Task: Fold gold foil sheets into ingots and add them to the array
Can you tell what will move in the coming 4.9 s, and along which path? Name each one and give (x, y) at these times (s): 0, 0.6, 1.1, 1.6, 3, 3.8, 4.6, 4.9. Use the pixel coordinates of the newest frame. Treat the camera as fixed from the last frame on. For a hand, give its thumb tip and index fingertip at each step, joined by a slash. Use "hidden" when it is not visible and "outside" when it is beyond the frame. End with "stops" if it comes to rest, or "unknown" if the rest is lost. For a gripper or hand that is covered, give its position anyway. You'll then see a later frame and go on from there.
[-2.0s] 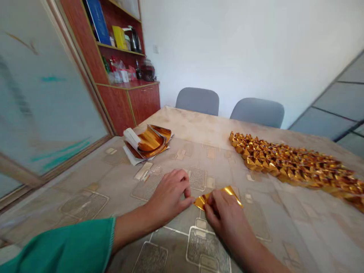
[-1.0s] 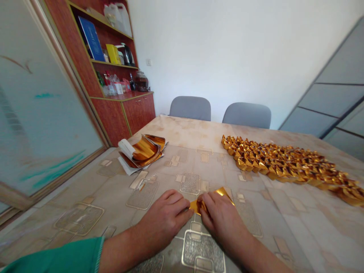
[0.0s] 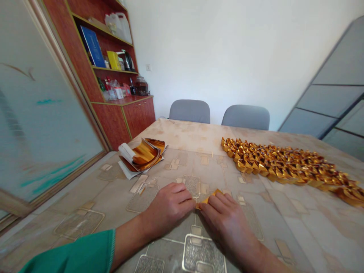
folded gold foil sheet: (205, 201) (201, 199) (201, 195) (206, 193) (197, 212) (195, 211) stops
left hand: (196, 205)/(190, 209) (188, 198)/(192, 197) (188, 197)/(194, 191) (194, 192)/(195, 197) (199, 204)/(201, 204) (182, 231)/(182, 234) (189, 249)/(194, 235) (188, 258)/(194, 238)
right hand: (203, 210)/(204, 217) (215, 207)/(208, 206) (217, 204)/(209, 196) (224, 202)/(213, 197) (207, 221)/(202, 224) (202, 217)/(205, 224) (198, 216)/(202, 223) (198, 216)/(202, 221)

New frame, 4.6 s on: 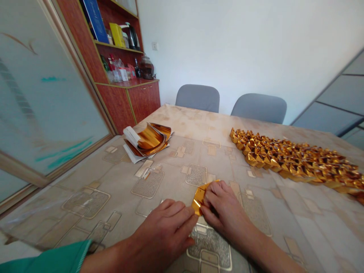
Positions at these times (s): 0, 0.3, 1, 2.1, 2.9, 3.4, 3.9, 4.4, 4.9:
folded gold foil sheet: (200, 199) (200, 199) (203, 196) (201, 201) (206, 201) (210, 202) (212, 209) (211, 211) (206, 206)
left hand: (194, 235)/(199, 223) (192, 244)/(199, 226) (204, 217)/(197, 216) (183, 234)/(186, 234) (204, 208)/(210, 188) (203, 207)/(215, 192) (208, 210)/(206, 215) (199, 223)/(210, 225) (196, 219)/(202, 225)
right hand: (203, 205)/(207, 212) (203, 205)/(207, 210) (206, 207)/(209, 211) (208, 208)/(211, 210) (217, 209)/(215, 202) (216, 197)/(214, 195) (218, 216)/(217, 223) (217, 226)/(213, 225) (210, 205)/(212, 209)

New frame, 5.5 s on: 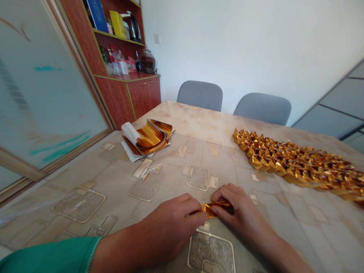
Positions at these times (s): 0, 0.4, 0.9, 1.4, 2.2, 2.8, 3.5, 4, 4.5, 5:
folded gold foil sheet: (209, 209) (209, 211) (210, 211) (210, 209) (209, 210) (221, 200) (223, 199) (220, 193) (223, 207) (225, 212)
left hand: (197, 227)/(208, 227) (196, 228)/(208, 226) (197, 227)/(207, 229) (187, 228)/(212, 225) (206, 216)/(204, 208) (212, 200)/(212, 204) (215, 198)/(213, 202) (222, 193)/(212, 192) (228, 210)/(218, 205) (230, 211)/(217, 207)
right hand: (213, 205)/(215, 207) (215, 205)/(214, 204) (212, 207)/(212, 209) (210, 211)/(214, 210) (218, 208)/(216, 209) (223, 199)/(222, 202) (238, 190)/(237, 207) (224, 199)/(219, 199) (230, 192)/(228, 203) (234, 201)/(230, 209)

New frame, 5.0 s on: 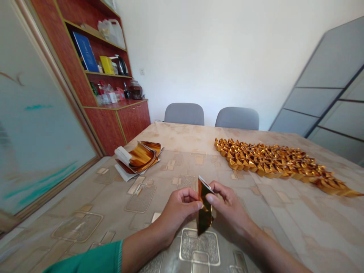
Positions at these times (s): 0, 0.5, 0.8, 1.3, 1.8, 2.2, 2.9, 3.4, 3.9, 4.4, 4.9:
folded gold foil sheet: (204, 206) (199, 194) (197, 191) (198, 192) (196, 198) (196, 198) (197, 193) (197, 195) (196, 190) (198, 188) (199, 190)
left hand: (208, 204)/(200, 204) (199, 191)/(193, 190) (198, 191)/(192, 190) (199, 193)/(197, 185) (201, 189)/(196, 193) (200, 187)/(196, 190) (195, 189)/(194, 183) (199, 190)/(196, 186) (201, 193)/(196, 189) (203, 193)/(199, 191) (205, 195)/(200, 195)
right hand: (208, 193)/(209, 203) (202, 195)/(205, 207) (203, 195)/(205, 205) (200, 201)/(207, 208) (198, 198)/(198, 212) (199, 197)/(198, 210) (206, 200)/(199, 189) (207, 206)/(196, 201) (205, 206)/(201, 208) (204, 193)/(208, 201) (203, 197)/(208, 205)

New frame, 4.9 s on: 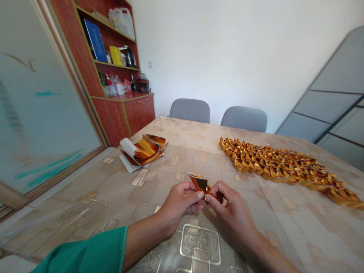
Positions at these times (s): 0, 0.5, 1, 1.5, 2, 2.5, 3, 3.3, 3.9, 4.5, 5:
folded gold foil sheet: (203, 187) (200, 185) (200, 185) (201, 187) (201, 187) (201, 186) (200, 187) (201, 189) (209, 194) (209, 204) (208, 216)
left hand: (209, 193)/(203, 193) (205, 190)/(199, 188) (205, 189)/(198, 187) (206, 194)/(203, 188) (206, 193)/(202, 186) (206, 190)/(202, 186) (206, 190)/(202, 188) (204, 191)/(198, 183) (205, 189)/(204, 189) (210, 200)/(206, 204) (213, 209)/(206, 212)
right hand: (206, 195)/(211, 203) (207, 191)/(210, 195) (206, 194)/(210, 198) (204, 196)/(213, 201) (202, 199)/(212, 203) (206, 192)/(213, 203) (207, 193)/(213, 206) (218, 193)/(210, 186) (209, 193)/(213, 201) (214, 196)/(211, 195) (210, 195)/(212, 205)

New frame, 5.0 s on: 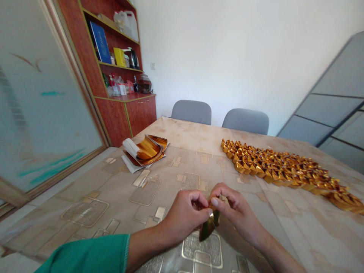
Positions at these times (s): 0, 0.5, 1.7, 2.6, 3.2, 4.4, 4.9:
folded gold foil sheet: (210, 218) (206, 197) (207, 190) stops
left hand: (215, 211)/(208, 214) (205, 192)/(199, 190) (212, 196)/(201, 193) (212, 194)/(204, 194) (211, 194)/(203, 194) (208, 192)/(201, 192) (208, 191)/(202, 191)
right hand: (213, 197)/(214, 208) (222, 194)/(213, 182) (212, 193)/(216, 203) (210, 195)/(216, 204) (213, 193)/(215, 203) (215, 195)/(216, 193) (217, 191)/(217, 202)

